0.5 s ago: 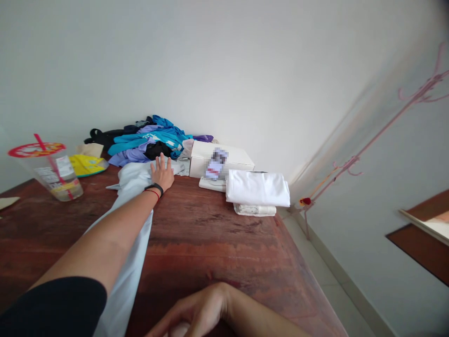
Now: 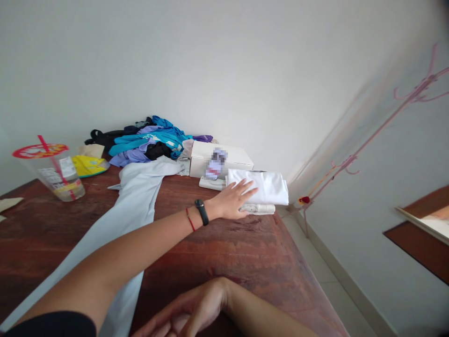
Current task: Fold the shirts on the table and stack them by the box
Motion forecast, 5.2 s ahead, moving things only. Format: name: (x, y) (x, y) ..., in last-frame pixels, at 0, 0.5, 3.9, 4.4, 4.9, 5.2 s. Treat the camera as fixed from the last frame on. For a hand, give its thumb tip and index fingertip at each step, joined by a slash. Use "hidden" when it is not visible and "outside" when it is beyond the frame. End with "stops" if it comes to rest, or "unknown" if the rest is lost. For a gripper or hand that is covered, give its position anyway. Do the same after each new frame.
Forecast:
white collared shirt: (258, 187) (258, 187) (186, 277) (190, 292) (190, 242) (188, 242)
left hand: (245, 209)/(256, 188) (249, 200)/(261, 186) (170, 200)/(183, 209) (183, 245)/(187, 228) (174, 210)/(171, 208) (171, 211)/(170, 199)

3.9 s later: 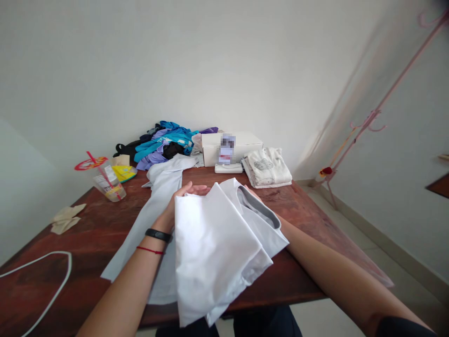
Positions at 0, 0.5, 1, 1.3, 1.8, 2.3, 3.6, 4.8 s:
white collared shirt: (221, 245) (227, 257) (218, 220) (216, 221) (216, 218) (197, 265) (205, 247) (212, 255)
left hand: (194, 182)/(206, 189) (213, 216)/(213, 205) (198, 192)/(196, 192) (196, 193)/(193, 185) (196, 202)/(198, 186) (189, 198)/(203, 193) (164, 195)/(163, 192) (144, 214)/(165, 199)

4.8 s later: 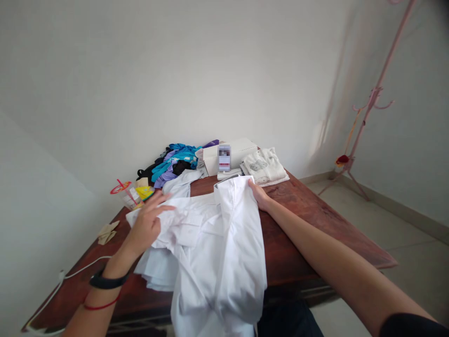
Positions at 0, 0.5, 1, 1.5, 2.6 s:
white collared shirt: (214, 248) (218, 249) (219, 247) (210, 227) (216, 243)
left hand: (157, 217)/(171, 205) (213, 228)/(215, 213) (188, 199)/(194, 195) (111, 197)/(116, 183) (206, 211)/(202, 199)

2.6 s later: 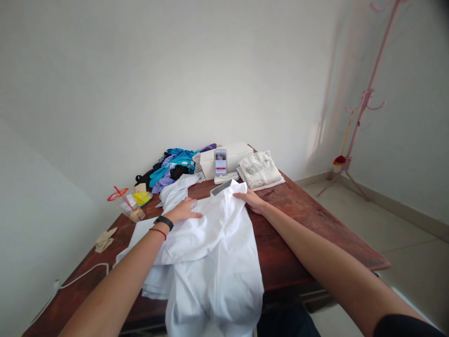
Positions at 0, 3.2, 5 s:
white collared shirt: (213, 248) (213, 255) (180, 269)
left hand: (203, 216)/(198, 204) (224, 197)/(224, 192) (204, 262)/(204, 253)
right hand: (233, 195)/(232, 193) (220, 210)/(217, 199) (224, 200)/(215, 211)

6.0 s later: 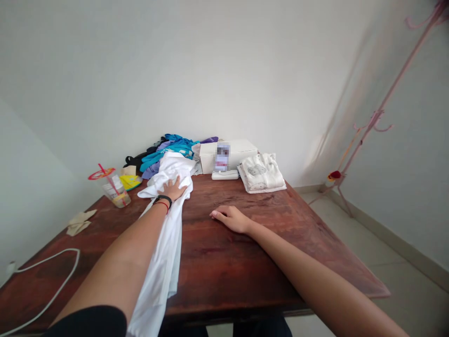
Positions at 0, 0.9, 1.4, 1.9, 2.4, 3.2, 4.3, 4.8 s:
cream cartoon-print garment: (262, 172) (262, 172) (262, 172) (262, 172) (262, 172) (262, 172) (261, 169) (270, 162)
right hand: (212, 213)/(211, 221) (211, 217)/(212, 222) (210, 217)/(210, 219) (208, 218)/(206, 217) (210, 218)/(207, 217) (215, 212)/(213, 213) (262, 189)/(265, 174) (275, 173)/(283, 169)

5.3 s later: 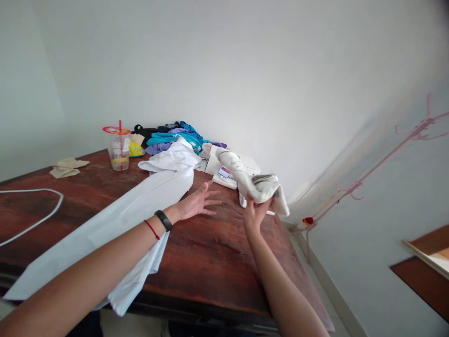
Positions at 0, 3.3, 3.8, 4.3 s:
cream cartoon-print garment: (254, 184) hidden (178, 245) (182, 252)
right hand: (247, 196)/(261, 186) (216, 231)/(202, 230) (216, 207)/(213, 206) (227, 195)/(215, 194)

